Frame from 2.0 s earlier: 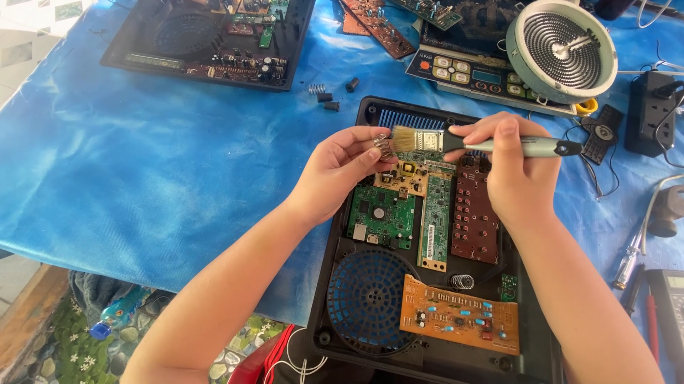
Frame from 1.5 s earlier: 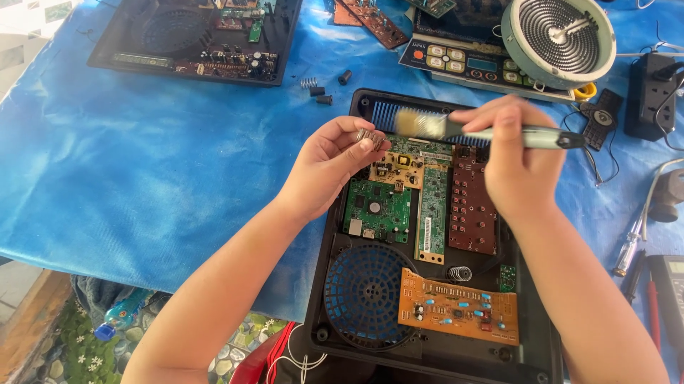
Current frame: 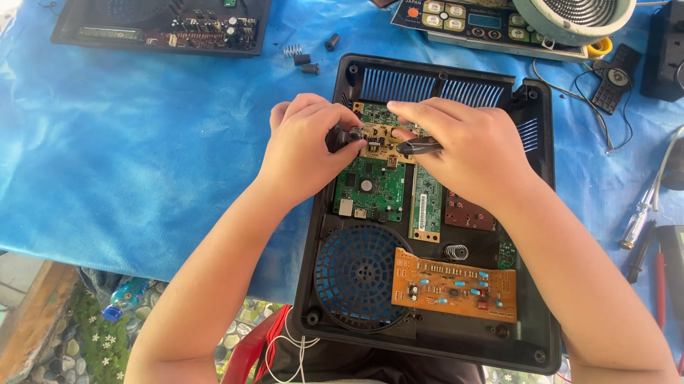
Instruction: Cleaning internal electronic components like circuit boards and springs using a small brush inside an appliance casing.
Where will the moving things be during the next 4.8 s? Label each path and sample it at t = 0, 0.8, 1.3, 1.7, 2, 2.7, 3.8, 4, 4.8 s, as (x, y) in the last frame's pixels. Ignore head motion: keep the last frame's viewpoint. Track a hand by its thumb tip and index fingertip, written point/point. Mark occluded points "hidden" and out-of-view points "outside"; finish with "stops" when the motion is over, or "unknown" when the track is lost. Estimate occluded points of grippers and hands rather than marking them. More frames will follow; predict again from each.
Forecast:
small paintbrush with grey handle: (425, 145) (419, 151) (420, 152) (418, 154) (417, 154) (416, 155) (415, 156) (416, 157) (432, 146)
left hand: (359, 146)/(355, 131) (348, 150)/(354, 136) (347, 152)/(356, 135) (347, 151)/(356, 135) (348, 151)/(357, 135) (347, 149)/(358, 137) (346, 150)/(357, 135) (348, 151)/(358, 135) (286, 81)/(307, 48)
right hand: (416, 138)/(394, 107) (421, 148)/(387, 128) (418, 148)/(391, 129) (419, 149)/(390, 130) (421, 149)/(388, 132) (421, 151)/(388, 135) (418, 147)/(388, 137) (417, 148)/(389, 139) (412, 123)/(395, 115)

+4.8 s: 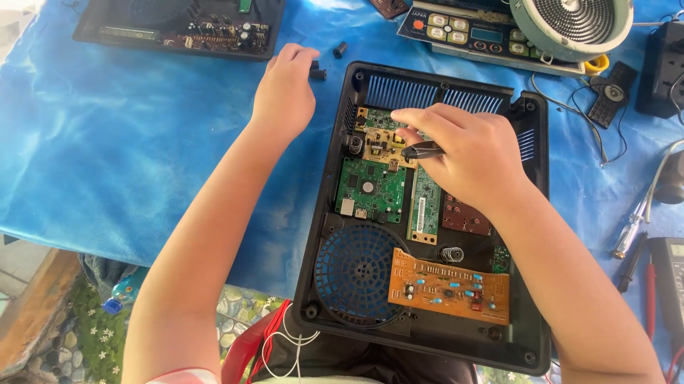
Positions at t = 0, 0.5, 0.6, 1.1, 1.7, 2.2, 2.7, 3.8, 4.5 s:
small paintbrush with grey handle: (430, 149) (430, 152) (428, 151) (512, 126) (461, 111) (461, 112) (459, 116) (454, 119) (466, 115)
small metal coil spring: hidden hidden hidden (351, 98) (368, 114) (367, 116) (367, 108) (368, 111) (373, 121)
left hand: (295, 84)/(316, 54) (294, 76)/(310, 71) (289, 74)/(307, 68) (354, 109)/(357, 86) (364, 123)/(381, 93) (364, 123)/(379, 92) (365, 119)/(374, 87) (374, 123)/(373, 98) (375, 133)/(385, 104)
right hand: (412, 127)/(396, 119) (437, 138)/(400, 123) (436, 137)/(402, 123) (585, 92)/(471, 112) (481, 90)/(438, 111) (475, 89)/(436, 110) (467, 97)/(432, 111) (459, 99)/(428, 123) (490, 82)/(447, 122)

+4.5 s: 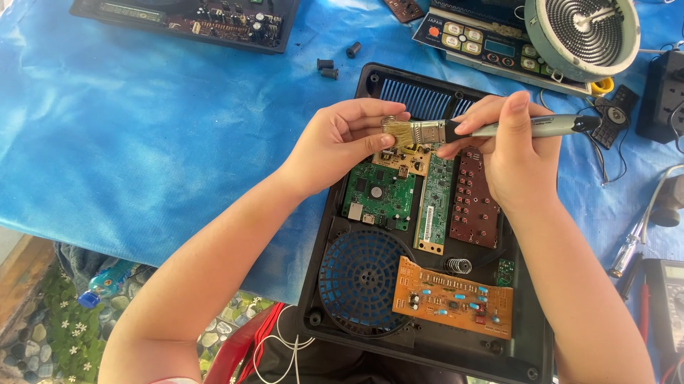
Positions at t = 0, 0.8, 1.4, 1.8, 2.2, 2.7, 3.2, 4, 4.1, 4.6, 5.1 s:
small paintbrush with grey handle: (487, 128) (488, 131) (487, 134) (487, 130) (484, 134) (488, 132) (501, 127) (492, 130) (492, 133) (491, 130) (500, 127)
right hand: (518, 96)/(465, 133) (515, 108)/(464, 137) (510, 110)/(461, 140) (509, 106)/(461, 131) (506, 112)/(458, 138) (506, 110)/(460, 136) (525, 103)/(472, 127) (520, 107)/(470, 135) (529, 107)/(471, 137) (517, 105)/(468, 133) (533, 98)/(476, 128)

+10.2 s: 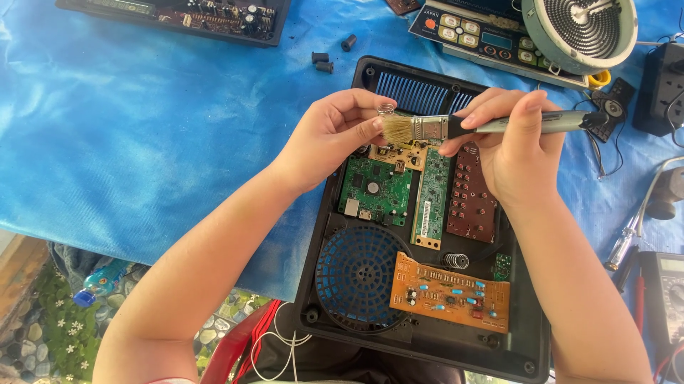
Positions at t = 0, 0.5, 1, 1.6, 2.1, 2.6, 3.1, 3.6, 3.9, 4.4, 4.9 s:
small paintbrush with grey handle: (491, 125) (496, 118) (483, 130) (488, 131) (491, 125) (453, 145) (449, 135) (437, 146) (418, 189) (401, 206) (404, 209)
small metal coil spring: (387, 113) (383, 118) (376, 110) (381, 107) (379, 114) (355, 99) (332, 89) (319, 83) (325, 87) (326, 97) (320, 99)
left hand: (383, 123)/(393, 108) (381, 122)/(390, 109) (374, 117)/(389, 100) (374, 114)/(390, 89) (370, 109)/(384, 103) (341, 91)/(357, 95) (318, 80)/(335, 84) (306, 73)/(324, 78) (313, 80)/(328, 85) (311, 92)/(330, 95) (304, 95)/(322, 100)
right hand: (533, 98)/(470, 128) (536, 90)/(477, 119) (513, 104)/(461, 134) (520, 112)/(467, 136) (519, 105)/(465, 126) (452, 142)/(420, 153) (445, 140)/(420, 142) (436, 156)/(406, 156) (417, 208)/(388, 217) (402, 232)/(379, 241) (421, 230)/(386, 248)

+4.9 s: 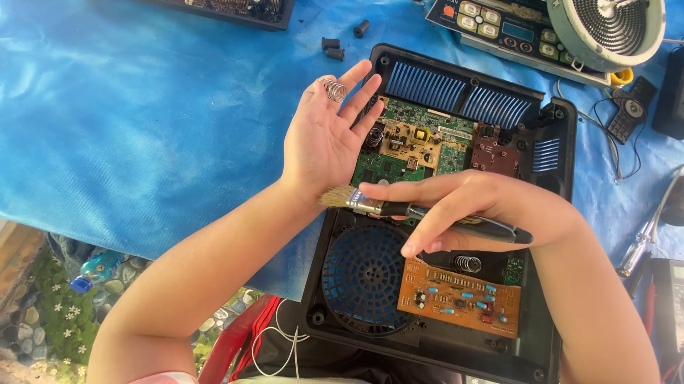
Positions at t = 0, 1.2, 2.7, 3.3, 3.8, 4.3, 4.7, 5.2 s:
small paintbrush with grey handle: (425, 214) (508, 113) (509, 116) (501, 116) (513, 114) (506, 116) (510, 118) (538, 110)
small metal coil spring: (333, 90) (389, 107) (391, 97) (384, 98) (390, 102) (392, 96) (393, 93) (397, 100)
left hand: (316, 85)/(336, 91) (382, 100)/(407, 90) (383, 96)/(381, 108) (377, 91)/(416, 93) (386, 99)/(418, 101) (389, 101)/(406, 106) (387, 102)/(393, 109) (390, 108)/(392, 113)
right hand: (442, 237)/(405, 255) (535, 95)/(498, 105) (532, 107)/(496, 112) (523, 107)/(490, 110) (546, 100)/(507, 111) (518, 102)/(487, 112) (534, 105)/(500, 117) (591, 89)/(543, 105)

